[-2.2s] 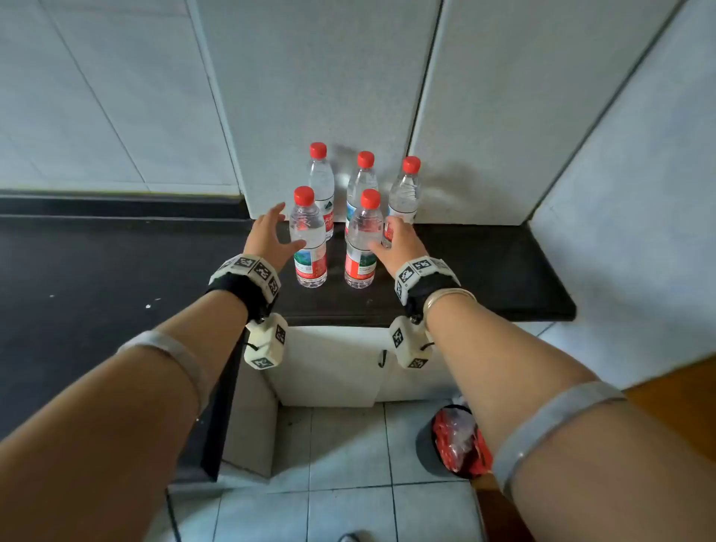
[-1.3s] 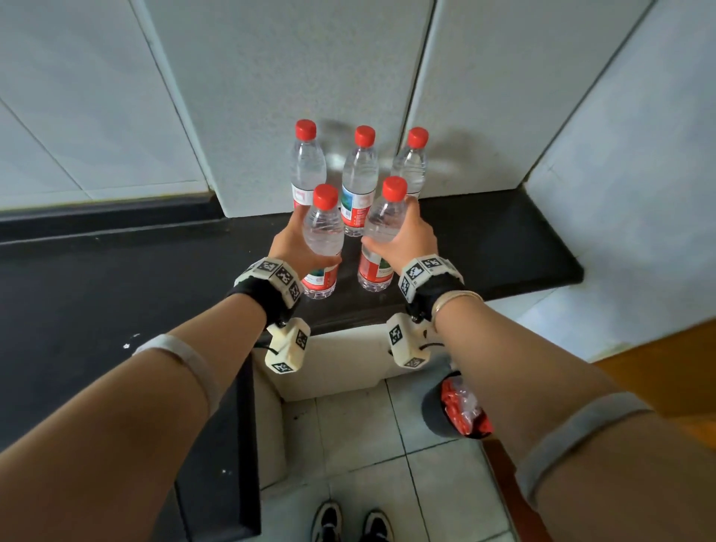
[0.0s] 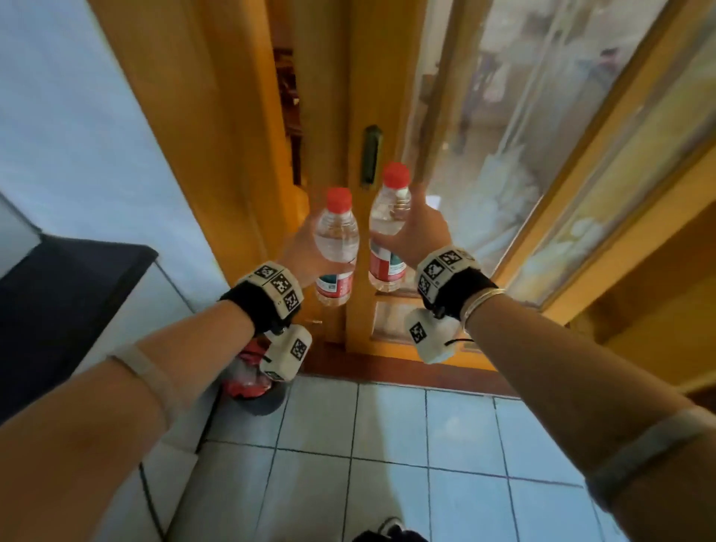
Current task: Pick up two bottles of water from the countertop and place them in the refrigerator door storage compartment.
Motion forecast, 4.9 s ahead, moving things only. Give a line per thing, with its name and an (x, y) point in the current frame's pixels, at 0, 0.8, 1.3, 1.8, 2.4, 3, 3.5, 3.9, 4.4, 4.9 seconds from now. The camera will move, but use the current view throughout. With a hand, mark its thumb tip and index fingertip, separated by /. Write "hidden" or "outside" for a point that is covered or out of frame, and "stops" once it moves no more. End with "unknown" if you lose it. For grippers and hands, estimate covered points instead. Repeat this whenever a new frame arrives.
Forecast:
red-capped water bottle, green picture label: (336, 248) (699, 259) outside outside outside outside outside outside outside outside
red-capped water bottle, green picture label: (389, 230) outside outside outside outside outside outside outside outside outside
left hand: (362, 266)/(341, 228) outside outside outside outside outside outside outside outside outside
right hand: (363, 234)/(399, 189) outside outside outside outside outside outside outside outside outside

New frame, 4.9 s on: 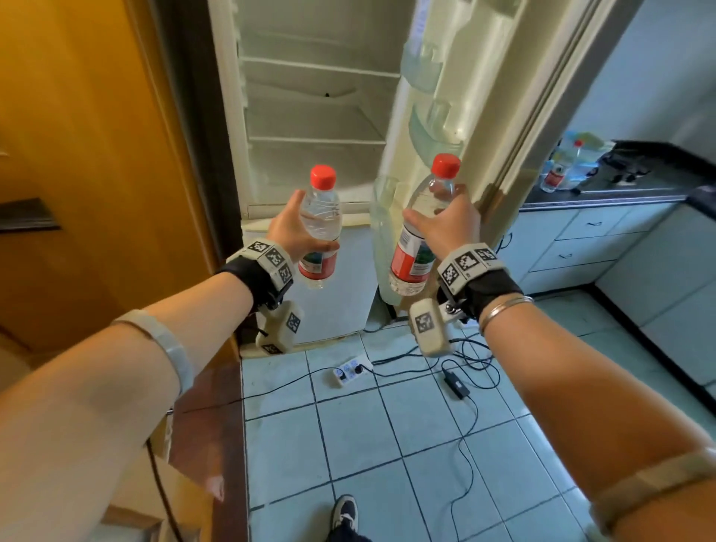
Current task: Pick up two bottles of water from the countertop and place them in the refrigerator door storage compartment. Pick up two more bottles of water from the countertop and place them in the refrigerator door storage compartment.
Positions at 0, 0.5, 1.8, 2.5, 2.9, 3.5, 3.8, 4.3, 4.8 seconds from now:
red-capped water bottle, green picture label: (320, 227) (356, 179) (401, 178) (403, 181) (401, 180) (401, 180) (401, 180) hidden hidden
red-capped water bottle, green picture label: (423, 227) (420, 182) (437, 181) (441, 191) (442, 187) (439, 190) (439, 190) hidden hidden
white upper refrigerator door: (487, 134) (505, 141) (505, 141) (505, 141) (505, 141) (505, 141) (505, 141) hidden hidden
left hand: (342, 244)/(310, 195) (373, 193)/(355, 161) (410, 172)/(395, 164) (403, 176)/(389, 170) (396, 178)/(383, 173) (322, 178)/(315, 175) (255, 203)/(250, 198) (132, 292)/(117, 286) outside
right hand: (407, 205)/(434, 193) (408, 172)/(428, 161) (425, 176)/(443, 175) (432, 183)/(453, 183) (442, 177)/(452, 180) (353, 169)/(350, 173) (285, 190)/(282, 199) (155, 255)/(153, 265) outside

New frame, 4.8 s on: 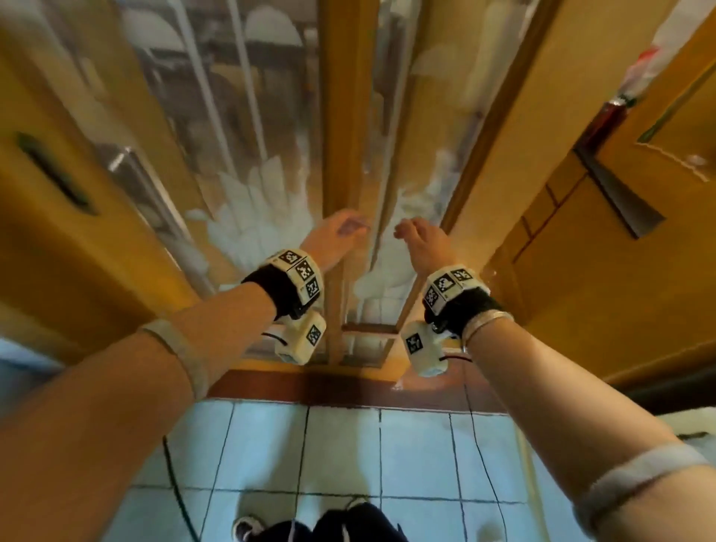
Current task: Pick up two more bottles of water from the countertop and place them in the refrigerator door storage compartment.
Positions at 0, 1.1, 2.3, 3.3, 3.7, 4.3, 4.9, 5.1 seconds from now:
red-capped water bottle, red and white label: hidden outside outside outside outside outside (184, 308) (295, 321)
red-capped water bottle, red and white label: hidden outside outside outside outside outside (262, 317) (366, 345)
left hand: (368, 232)/(371, 220) outside outside outside outside outside (197, 340)/(206, 273) (306, 353)/(321, 280)
right hand: (404, 222)/(396, 234) outside outside outside outside outside (217, 313)/(276, 279) (330, 331)/(394, 310)

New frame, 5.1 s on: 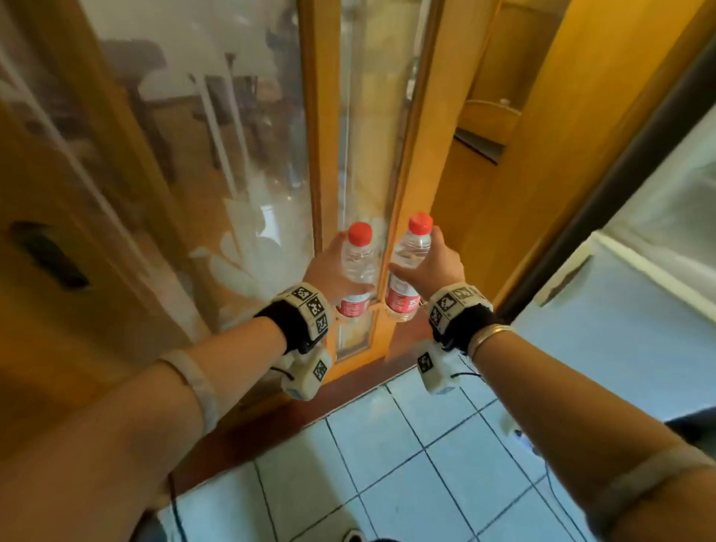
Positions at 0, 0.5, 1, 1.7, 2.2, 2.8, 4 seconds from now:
red-capped water bottle, red and white label: (357, 272) (502, 237) (628, 231) outside outside outside outside
red-capped water bottle, red and white label: (408, 267) (554, 255) (692, 270) outside outside outside outside
left hand: (376, 289)/(355, 239) (518, 255)/(517, 217) (638, 254)/(650, 211) outside outside outside outside
right hand: (386, 265)/(417, 232) (538, 245)/(571, 230) (667, 252)/outside outside outside outside outside

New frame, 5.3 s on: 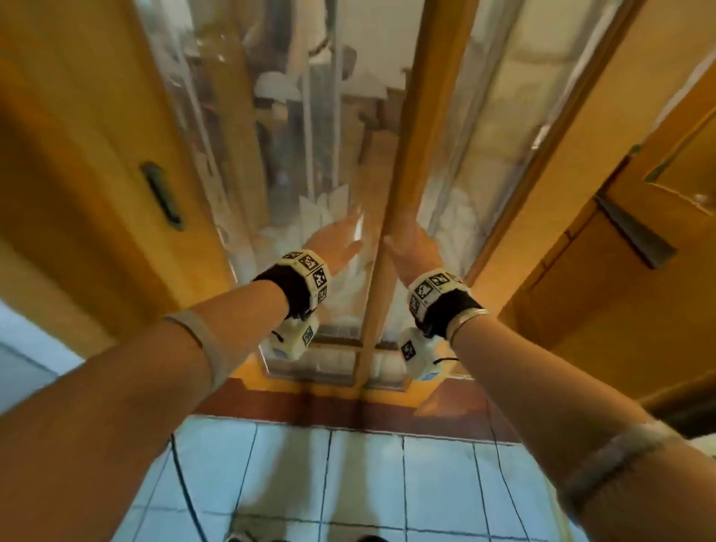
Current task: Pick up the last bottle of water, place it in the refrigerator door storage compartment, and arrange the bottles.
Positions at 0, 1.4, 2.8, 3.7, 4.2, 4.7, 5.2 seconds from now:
red-capped water bottle, red and white label: hidden outside outside outside (115, 291) (411, 408) outside
left hand: (365, 240)/(360, 211) outside outside outside (142, 272)/(162, 238) (401, 350)/(431, 318) (707, 531)/outside
right hand: (388, 237)/(401, 218) outside outside outside (134, 285)/(196, 256) (405, 382)/(484, 383) outside

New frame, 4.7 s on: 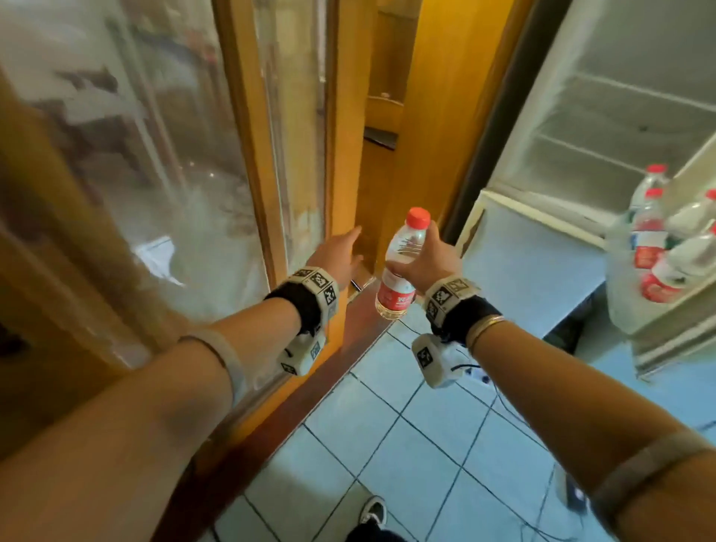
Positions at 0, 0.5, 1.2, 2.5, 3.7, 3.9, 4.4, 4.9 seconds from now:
red-capped water bottle, green picture label: (689, 219) (689, 219) (689, 219) (689, 219) (689, 219) (689, 219) (689, 219) outside
red-capped water bottle, red and white label: (649, 230) (649, 230) (649, 230) (649, 230) (649, 230) (649, 230) (669, 211) (709, 225)
red-capped water bottle, red and white label: (679, 268) (679, 268) (679, 268) outside (706, 183) stops
red-capped water bottle, red and white label: (403, 265) (556, 235) (686, 234) outside outside outside stops
left hand: (360, 255)/(355, 226) (509, 217)/(514, 193) (616, 211)/(636, 196) outside outside (708, 207)/outside (679, 208)/(700, 203) outside
right hand: (383, 263)/(415, 227) (540, 226)/(571, 223) (664, 217)/(708, 225) outside outside outside (678, 217)/(702, 211) outside

